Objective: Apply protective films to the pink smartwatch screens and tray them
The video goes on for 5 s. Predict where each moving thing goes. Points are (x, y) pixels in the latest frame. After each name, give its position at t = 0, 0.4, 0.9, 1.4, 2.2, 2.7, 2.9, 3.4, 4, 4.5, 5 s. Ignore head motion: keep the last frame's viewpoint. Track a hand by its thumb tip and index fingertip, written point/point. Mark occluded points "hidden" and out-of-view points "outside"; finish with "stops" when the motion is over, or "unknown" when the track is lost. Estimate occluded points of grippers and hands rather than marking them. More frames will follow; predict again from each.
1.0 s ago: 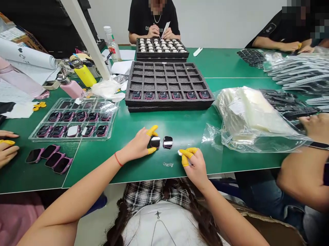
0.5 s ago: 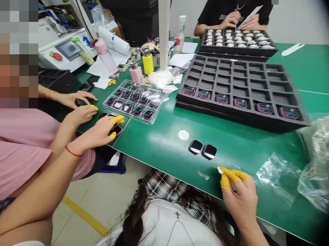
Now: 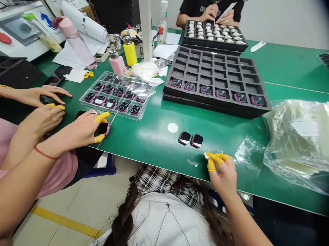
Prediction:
pink smartwatch: (102, 128) (165, 155) (166, 153) (166, 153) (166, 153) (166, 153) (163, 142) (170, 133) stops
pink smartwatch: (96, 124) (96, 124) (96, 124) (96, 124) (96, 124) (96, 124) (96, 124) (96, 124) (95, 125) (138, 143) (137, 140)
small white wipe: (206, 156) (177, 156) (166, 158) (167, 161) (170, 153) (170, 167) (180, 162) (179, 159) (173, 156) (148, 94) hidden
left hand: (110, 133)/(113, 125) (165, 159)/(169, 142) (165, 160)/(166, 139) (165, 161)/(167, 139) (165, 159)/(168, 139) (165, 160)/(168, 140) (163, 147)/(167, 127) (135, 130)/(141, 115) (90, 127)/(104, 120) (134, 146)/(139, 131) (137, 146)/(135, 123)
right hand: (211, 158)/(207, 154) (180, 158)/(176, 155) (169, 159)/(167, 159) (171, 164)/(167, 163) (174, 156)/(169, 153) (174, 171)/(170, 168) (184, 166)/(179, 162) (183, 162)/(179, 160) (177, 160)/(174, 157) (153, 94)/(150, 97) (113, 50)/(112, 54)

